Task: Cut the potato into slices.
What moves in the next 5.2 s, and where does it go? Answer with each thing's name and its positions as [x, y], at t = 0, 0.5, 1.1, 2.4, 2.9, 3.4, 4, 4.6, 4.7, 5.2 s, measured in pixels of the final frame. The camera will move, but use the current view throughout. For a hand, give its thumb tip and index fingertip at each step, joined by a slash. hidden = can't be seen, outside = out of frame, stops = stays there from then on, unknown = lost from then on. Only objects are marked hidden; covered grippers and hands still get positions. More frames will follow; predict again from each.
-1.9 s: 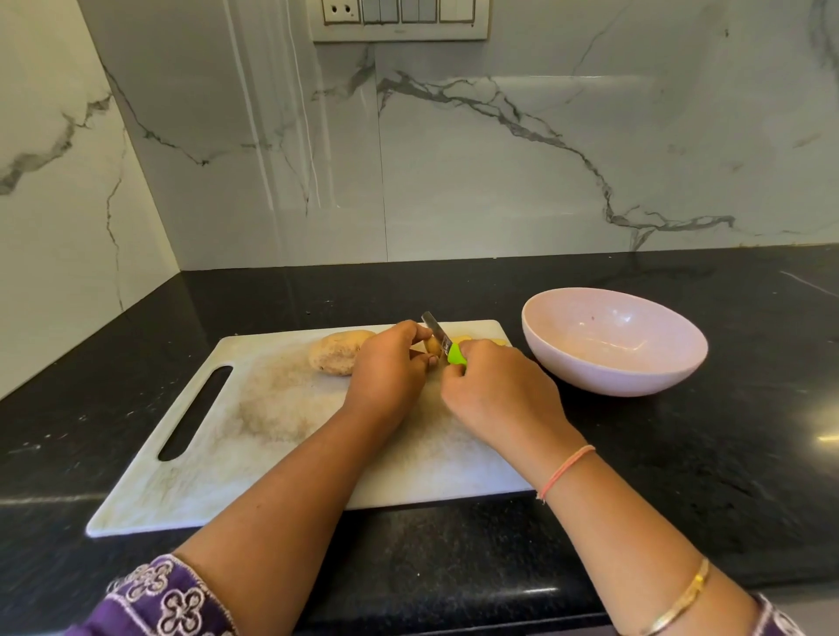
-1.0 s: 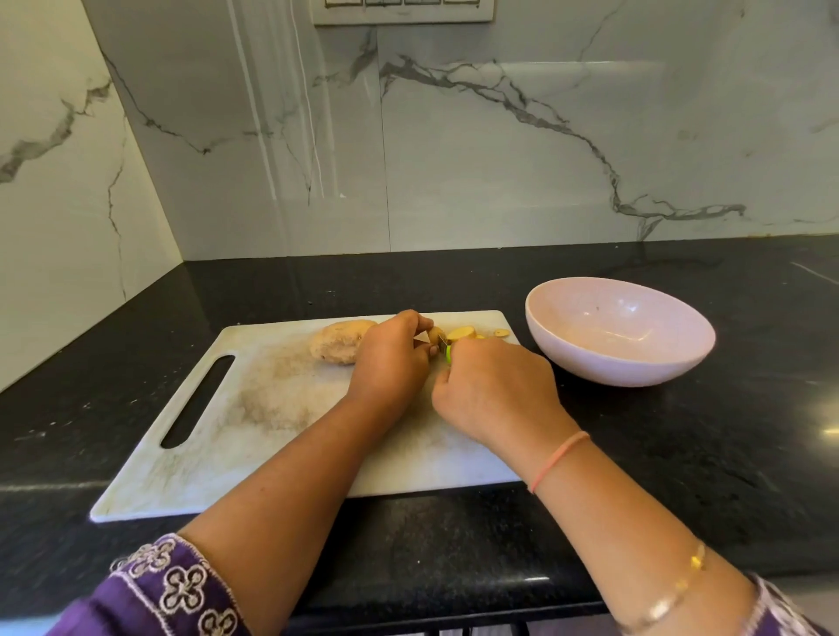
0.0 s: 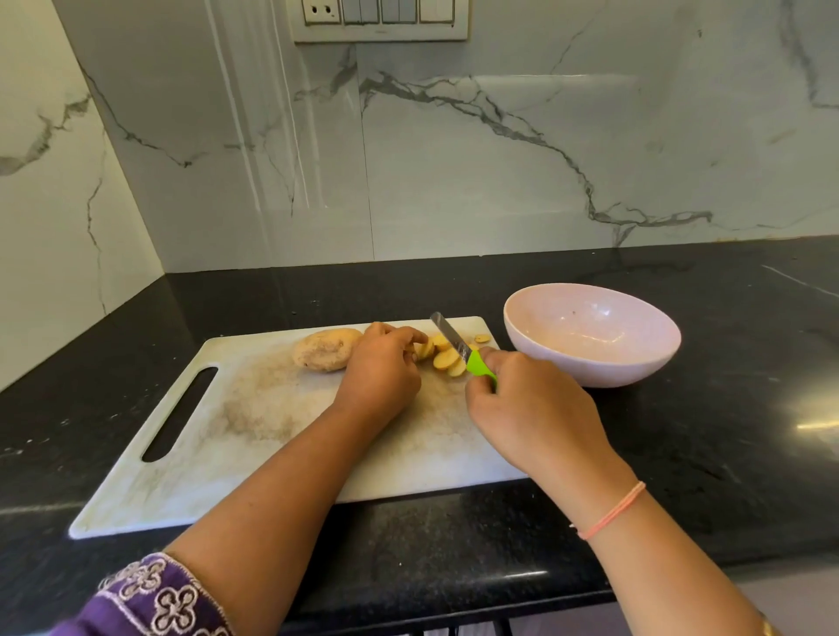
small knife with green handle: [468, 354] [470, 353] [468, 350] [471, 353] [468, 363] [464, 360] [451, 358] [444, 358] stops
small potato piece: [418, 348] [416, 349] [421, 350] [432, 367] [434, 365] [421, 358] [433, 357] [430, 357] stops
left hand: [405, 346]/[423, 327] [419, 349]/[420, 323] [426, 350]/[424, 336] [440, 360]/[434, 327] [442, 361]/[437, 349] [430, 357]/[424, 340] [434, 361]/[431, 335] [432, 360]/[429, 346] stops
right hand: [473, 359]/[465, 343] [472, 360]/[464, 355] [474, 359]/[471, 322] [477, 363]/[476, 325] [477, 375]/[466, 370] [469, 370]/[462, 347] [457, 363]/[455, 348] [447, 359]/[445, 337] [446, 361]/[444, 334] [443, 369]/[441, 342]

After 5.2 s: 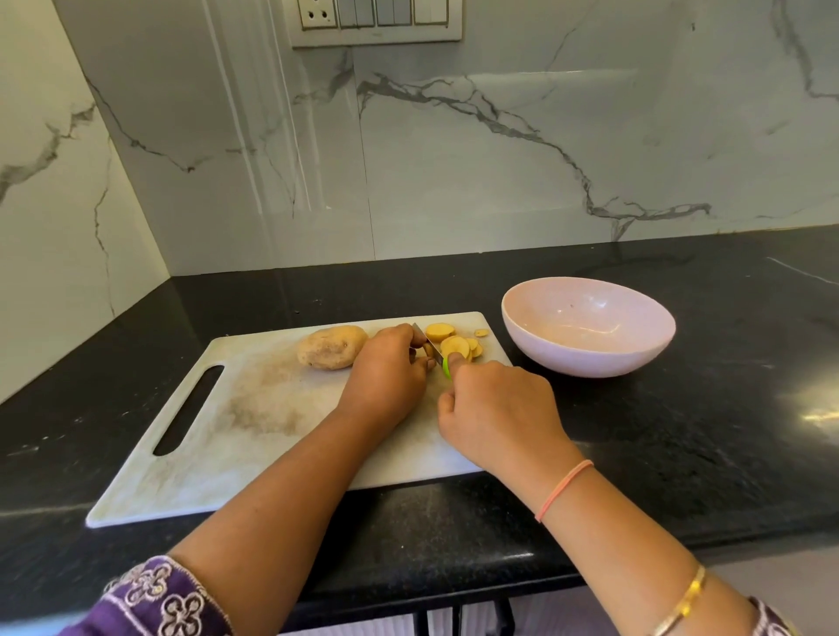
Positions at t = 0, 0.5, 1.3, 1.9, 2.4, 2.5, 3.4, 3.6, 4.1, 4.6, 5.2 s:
small knife with green handle: [440, 359] [467, 378] [478, 357] [459, 343] [423, 348] [413, 359] [409, 356] [412, 356] [410, 359] [410, 357] [403, 346]
small potato piece: [423, 353] [420, 354] [423, 352] [418, 354] [391, 356] [391, 356] hidden hidden hidden hidden hidden
large oval potato: [333, 348] [333, 348] [333, 348] [333, 348] [333, 348] [340, 346] [346, 350] [350, 351] [354, 351] [360, 347] [358, 339]
left hand: [427, 354]/[428, 343] [418, 355]/[420, 334] [422, 352]/[427, 325] [407, 349]/[417, 321] [358, 322]/[347, 300] [360, 339]/[341, 310] [364, 367]/[357, 322] [373, 370]/[362, 323] [380, 351]/[358, 325] [372, 329]/[374, 315] [380, 341]/[366, 315]
right hand: [439, 367]/[437, 341] [470, 384]/[469, 371] [484, 360]/[476, 352] [467, 347]/[458, 327] [427, 357]/[423, 323] [420, 368]/[412, 334] [415, 367]/[412, 324] [417, 362]/[418, 320] [419, 367]/[415, 323] [420, 370]/[409, 341] [414, 350]/[410, 313]

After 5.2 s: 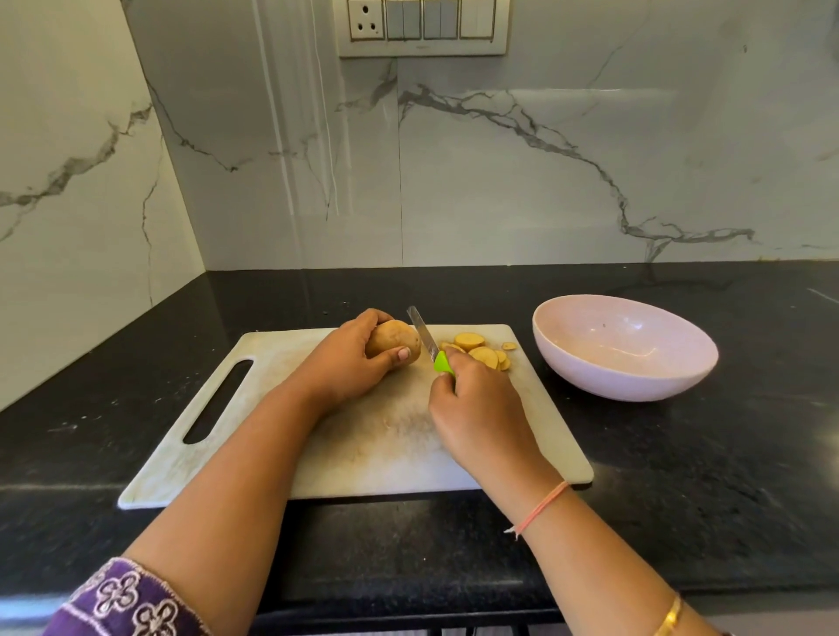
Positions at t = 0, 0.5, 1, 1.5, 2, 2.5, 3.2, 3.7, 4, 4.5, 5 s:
small knife with green handle: [435, 353] [432, 353] [432, 364] [446, 352] [422, 341] [423, 388] [420, 338] [419, 345] [420, 351] [419, 377] [427, 379]
right hand: [446, 357]/[444, 320] [439, 356]/[437, 346] [427, 373]/[432, 387] [456, 358]/[448, 371] [430, 348]/[440, 368] [418, 400]/[433, 421] [425, 336]/[425, 334] [418, 354]/[418, 368] [416, 362]/[419, 376] [411, 392]/[424, 403] [428, 387]/[436, 411]

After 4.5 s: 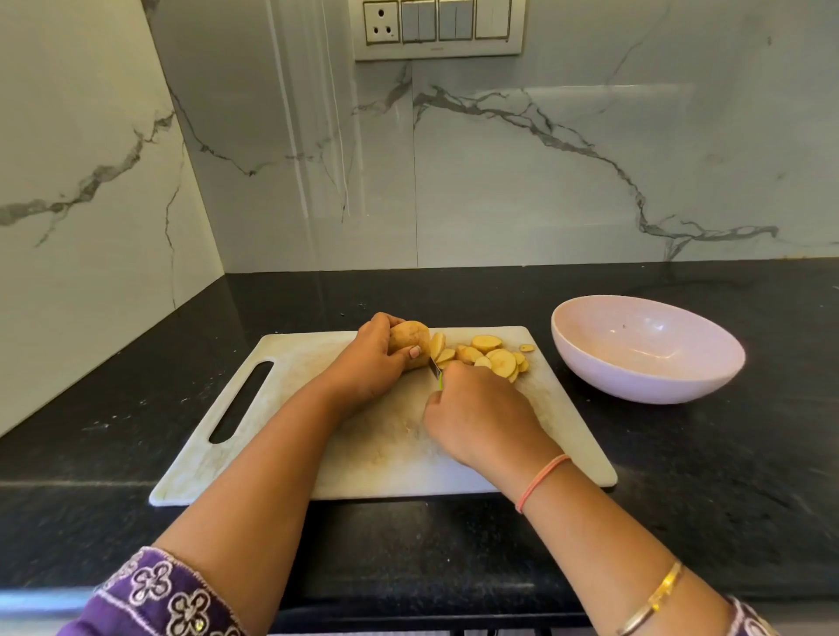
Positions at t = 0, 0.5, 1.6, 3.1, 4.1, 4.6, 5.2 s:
small knife with green handle: [437, 371] [445, 373] [430, 346] [426, 335] [428, 349] [429, 365] [455, 383]
right hand: [428, 385]/[441, 397] [446, 381]/[454, 405] [430, 351]/[432, 367] [428, 340]/[432, 350] [427, 357]/[437, 369] [423, 380]/[431, 393] [463, 392]/[472, 408]

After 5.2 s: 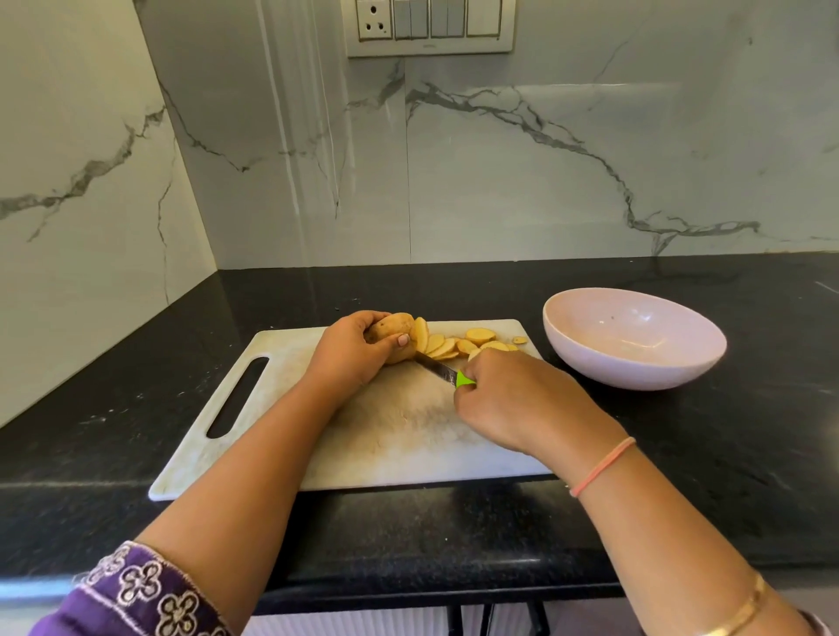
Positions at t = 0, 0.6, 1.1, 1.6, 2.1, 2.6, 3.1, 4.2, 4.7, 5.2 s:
small knife with green handle: [451, 375] [436, 319] [410, 319] [414, 351] [412, 346] [420, 369] [436, 364] [407, 330] [401, 337] hidden
large oval potato: [392, 336] [387, 337] [382, 335] [387, 341] [382, 344] [381, 338] [376, 340] stops
left hand: [407, 330]/[390, 309] [397, 337]/[389, 314] [391, 336]/[388, 311] [398, 339]/[389, 314] [394, 351]/[389, 316] [394, 336]/[385, 311] [387, 338]/[381, 312] [387, 339]/[379, 316] [387, 339]/[378, 315] [385, 349]/[380, 323]
right hand: [459, 383]/[467, 398] [448, 327]/[447, 344] [411, 322]/[416, 330] [407, 364]/[415, 364] [412, 354]/[419, 352] [423, 380]/[429, 394] [448, 371]/[442, 389] [413, 328]/[411, 308] [402, 357]/[409, 308] [395, 326]/[401, 323]

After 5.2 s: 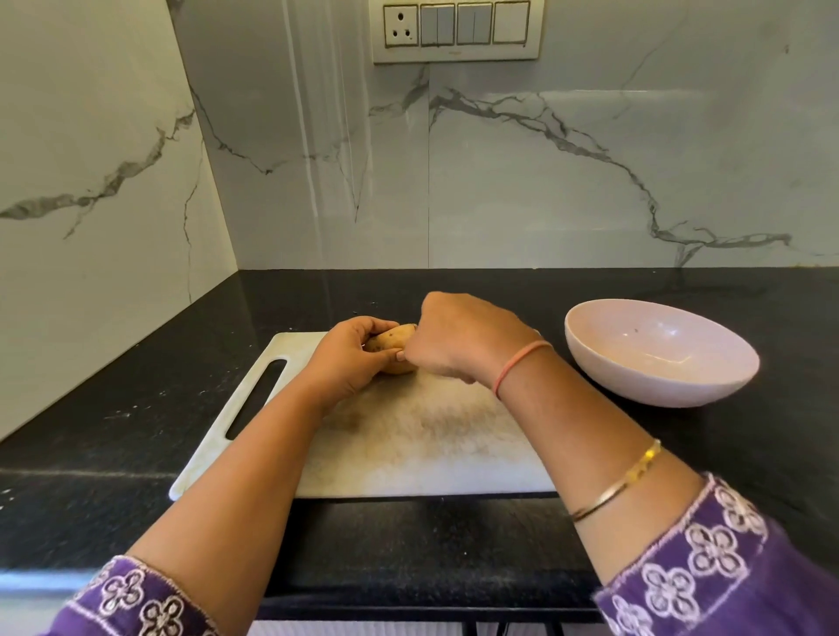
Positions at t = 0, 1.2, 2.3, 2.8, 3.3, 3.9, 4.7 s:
small knife with green handle: hidden [430, 373] [456, 376] [443, 349] [417, 343] hidden hidden
right hand: [416, 335]/[423, 332] [433, 384]/[430, 378] [459, 382]/[459, 389] [450, 352]/[443, 342] [416, 352]/[422, 314] [401, 341]/[402, 340] [387, 337]/[396, 343]

